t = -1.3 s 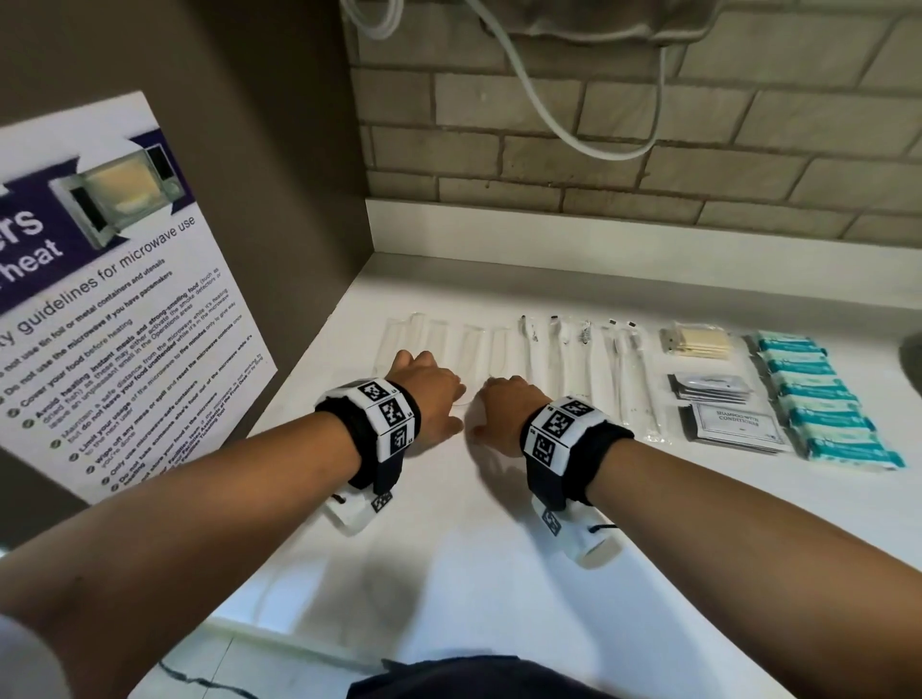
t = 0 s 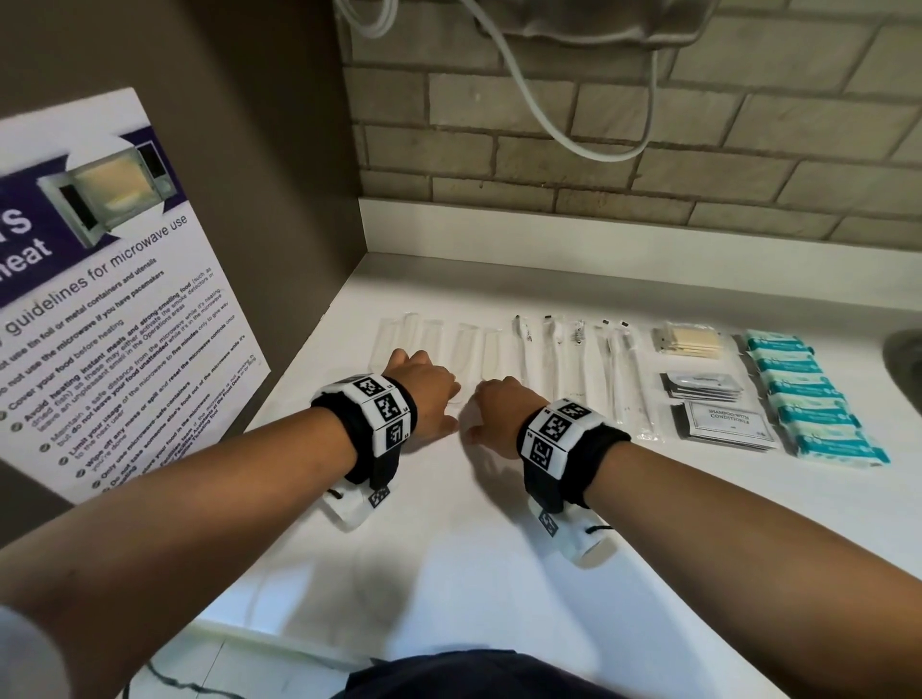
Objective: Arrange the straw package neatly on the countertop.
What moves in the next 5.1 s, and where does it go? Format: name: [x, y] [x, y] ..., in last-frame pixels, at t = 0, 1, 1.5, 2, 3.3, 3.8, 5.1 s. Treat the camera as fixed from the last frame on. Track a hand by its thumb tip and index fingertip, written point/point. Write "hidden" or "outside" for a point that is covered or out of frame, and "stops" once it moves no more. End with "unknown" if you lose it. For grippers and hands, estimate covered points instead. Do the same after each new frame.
translucent straw package: [461, 359] [461, 359] [461, 359] [461, 359] [457, 344] [449, 347] [454, 341]
left hand: [459, 419]/[435, 411] [369, 390]/[360, 378] [360, 380]/[353, 370] [359, 379]/[353, 370] [414, 382]/[414, 363] [421, 385]/[426, 365] [443, 391]/[448, 374]
right hand: [466, 428]/[482, 407] [399, 391]/[408, 360] [384, 391]/[402, 371] [383, 391]/[404, 375] [433, 398]/[456, 379] [430, 397]/[448, 387] [499, 394]/[492, 383]

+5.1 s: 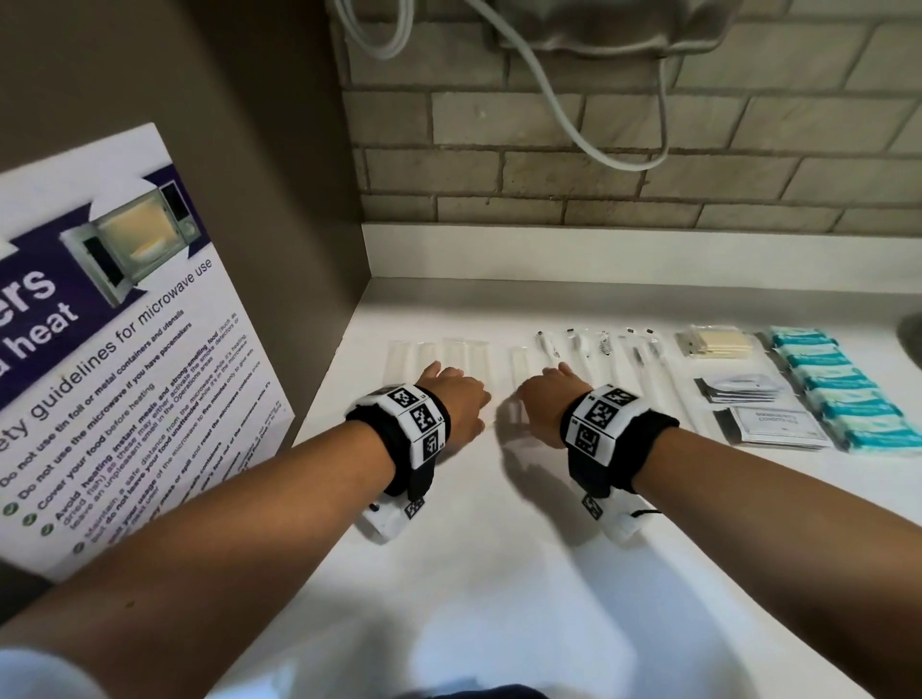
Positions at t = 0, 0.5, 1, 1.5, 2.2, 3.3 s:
translucent straw package: [520, 372] [504, 368] [508, 367] [512, 368] [523, 352] hidden
left hand: [481, 420]/[481, 400] [483, 422]/[492, 424] [486, 420]/[485, 413] [485, 422]/[475, 412] [589, 425]/[572, 384] [601, 414]/[595, 375]
right hand: [538, 417]/[526, 404] [498, 412]/[501, 411] [499, 425]/[504, 423] [519, 413]/[508, 406] [602, 421]/[587, 397] [626, 411]/[617, 393]

